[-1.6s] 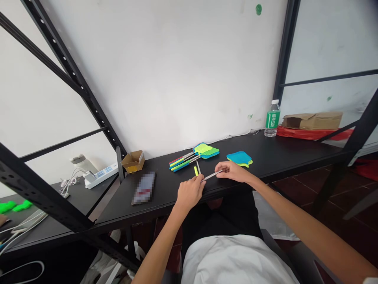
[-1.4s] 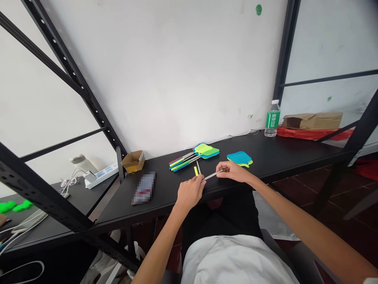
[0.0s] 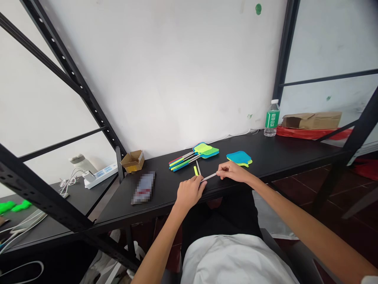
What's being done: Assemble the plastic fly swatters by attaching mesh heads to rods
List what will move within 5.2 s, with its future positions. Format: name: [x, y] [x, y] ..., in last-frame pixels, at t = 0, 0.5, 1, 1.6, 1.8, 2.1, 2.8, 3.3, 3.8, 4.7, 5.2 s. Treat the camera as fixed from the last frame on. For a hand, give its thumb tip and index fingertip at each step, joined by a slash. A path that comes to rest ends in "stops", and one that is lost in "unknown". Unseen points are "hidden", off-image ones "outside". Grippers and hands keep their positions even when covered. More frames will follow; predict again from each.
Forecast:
right hand: [217, 173]/[221, 178] [217, 172]/[219, 175] [217, 166]/[224, 177] [218, 172]/[220, 173] [218, 172]/[220, 173] [217, 170]/[222, 173] [219, 170]/[220, 171] [218, 173]/[218, 171] [218, 173]/[221, 174] [218, 173]/[220, 173] [218, 173]/[218, 172]

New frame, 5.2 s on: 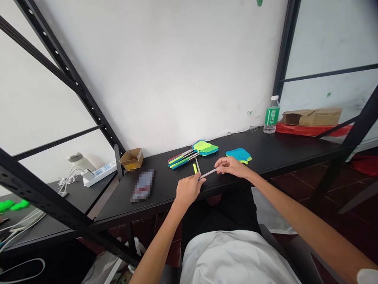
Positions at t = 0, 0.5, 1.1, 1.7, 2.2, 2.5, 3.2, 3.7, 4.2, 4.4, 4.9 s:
right hand: [217, 170]/[217, 169] [217, 171]/[220, 171] [217, 169]/[219, 171] [217, 170]/[220, 170] [216, 169]/[221, 172] [216, 168]/[222, 173] [233, 157]/[239, 142] [233, 160]/[236, 150] [234, 154]/[236, 155] [235, 154]/[236, 154] [235, 154]/[234, 152]

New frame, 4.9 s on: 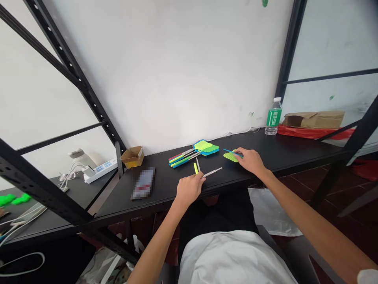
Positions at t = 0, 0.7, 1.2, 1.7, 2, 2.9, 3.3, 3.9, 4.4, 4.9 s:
blue mesh swatter head: [235, 153] [236, 147] [232, 142] [235, 136] [234, 134] [223, 159] [219, 158] [226, 148] [226, 151] [226, 152]
right hand: [236, 154]/[235, 153] [239, 149]/[243, 136] [240, 143]/[239, 137] [237, 142]/[237, 138] [238, 141]/[237, 140] [227, 158]/[226, 157] [225, 161]/[224, 160] [234, 151]/[231, 147] [236, 147]/[234, 149] [232, 151]/[236, 150]

